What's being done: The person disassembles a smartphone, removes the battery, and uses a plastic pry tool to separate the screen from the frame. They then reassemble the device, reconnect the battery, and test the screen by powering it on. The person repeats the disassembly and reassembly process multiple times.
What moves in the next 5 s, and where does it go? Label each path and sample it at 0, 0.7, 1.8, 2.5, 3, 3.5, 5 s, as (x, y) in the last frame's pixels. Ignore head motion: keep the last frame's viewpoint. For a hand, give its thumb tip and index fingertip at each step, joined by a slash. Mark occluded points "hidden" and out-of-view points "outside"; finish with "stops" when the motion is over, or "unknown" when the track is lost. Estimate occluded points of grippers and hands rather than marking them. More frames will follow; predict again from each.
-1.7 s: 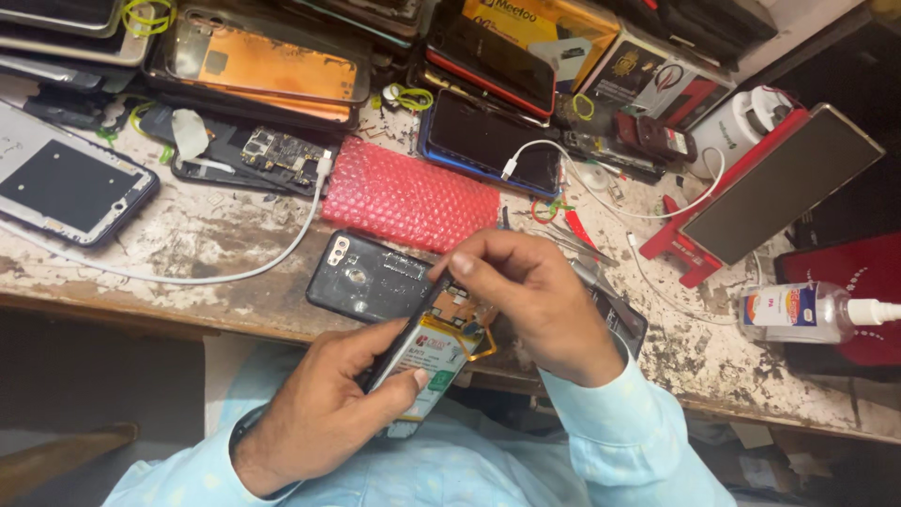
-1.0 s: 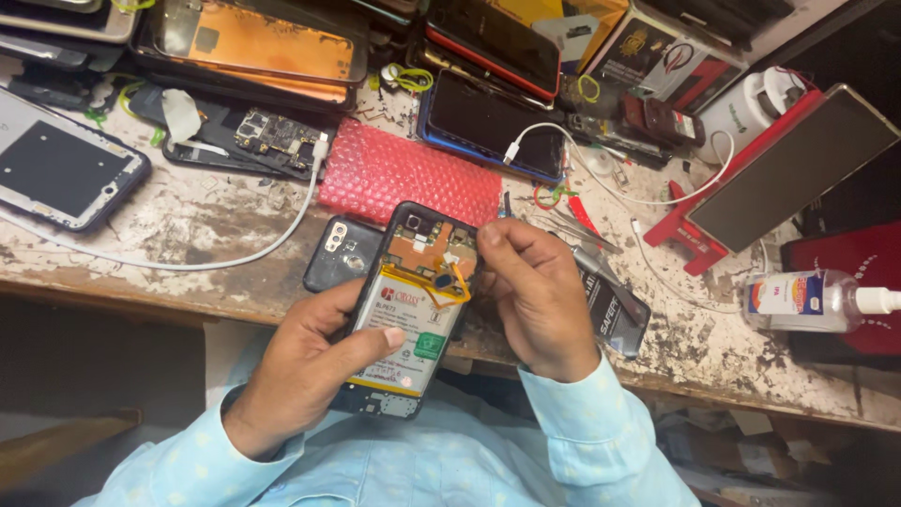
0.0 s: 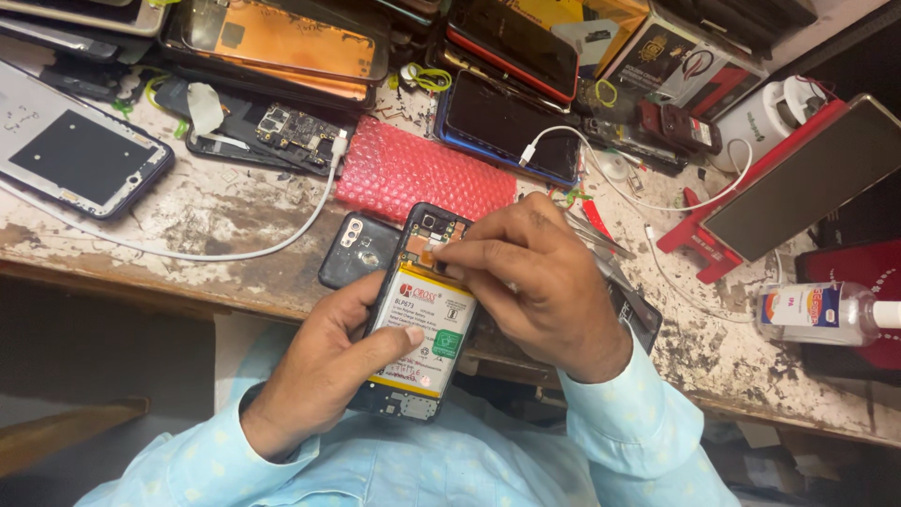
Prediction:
opened smartphone with exposed battery: (420, 314) (324, 236) (344, 261) (351, 266) stops
left hand: (410, 333)/(433, 295) (310, 258)/(331, 219) (343, 269)/(346, 221) (342, 270)/(346, 219) (342, 267)/(352, 224) (349, 272)/(358, 227) (349, 273)/(353, 226)
right hand: (463, 274)/(446, 252) (545, 274)/(551, 249) (613, 272)/(618, 256) (580, 281)/(585, 267) (572, 284)/(575, 269) (572, 285)/(575, 270) (598, 277)/(609, 260)

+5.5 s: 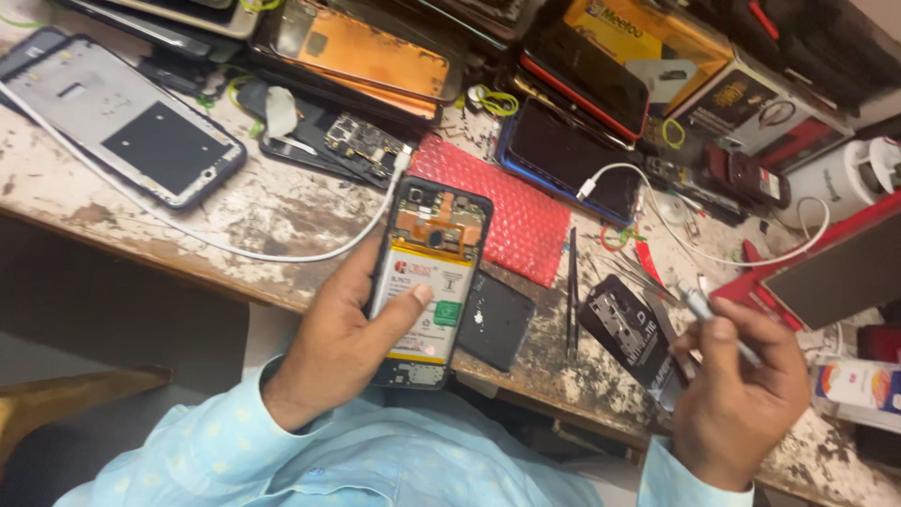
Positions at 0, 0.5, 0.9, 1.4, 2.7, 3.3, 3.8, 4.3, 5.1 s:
opened smartphone with exposed battery: (428, 284) (434, 289) (416, 282) (405, 276) (420, 261) (421, 263) (423, 270) (433, 280) (437, 285)
silver precision screwdriver: (711, 318) (656, 319) (590, 312) (558, 305) (536, 302) (524, 305) (523, 313) (561, 293) (532, 279)
left hand: (421, 295)/(429, 228) (427, 301)/(436, 257) (412, 292)/(362, 176) (405, 285)/(372, 185) (437, 281)/(447, 265) (432, 279)/(438, 272) (434, 286)/(443, 284) (434, 301)/(459, 260) (437, 306)/(467, 267)
right hand: (715, 317)/(719, 311) (659, 317)/(665, 304) (584, 320)/(633, 286) (553, 312)/(592, 277) (530, 314)/(585, 300) (517, 321)/(568, 302) (520, 332)/(564, 309) (556, 312)/(602, 290) (528, 294)/(543, 267)

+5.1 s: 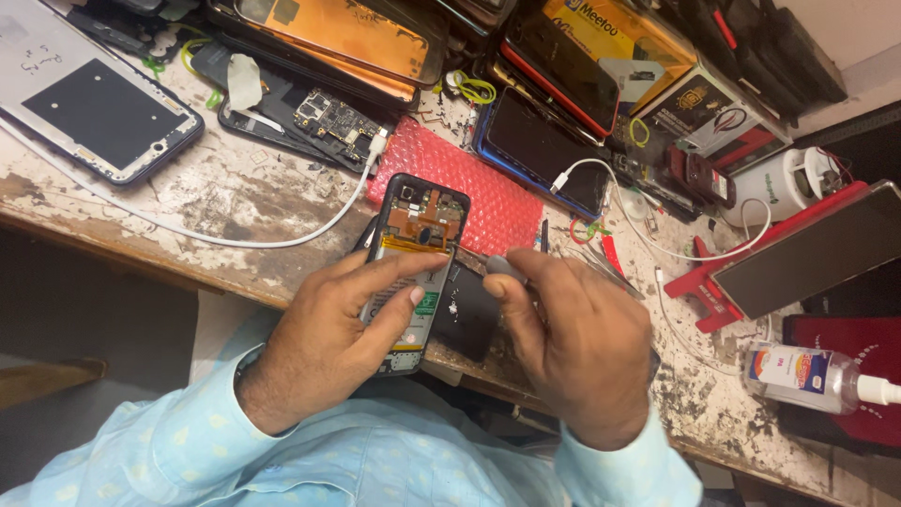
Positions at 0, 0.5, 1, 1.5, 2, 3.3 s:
opened smartphone with exposed battery: (411, 275) (410, 276) (407, 275) (407, 275) (405, 273) (376, 254)
silver precision screwdriver: (507, 270) (508, 270) (501, 257) (501, 261) (499, 246) (522, 297)
left hand: (410, 296)/(442, 257) (408, 293)/(437, 253) (409, 298)/(437, 262) (406, 293)/(436, 258) (405, 292)/(435, 260) (387, 270)/(400, 239)
right hand: (502, 285)/(518, 258) (516, 297)/(523, 266) (507, 270)/(537, 264) (507, 288)/(516, 252) (495, 254)/(532, 243) (504, 293)/(514, 271)

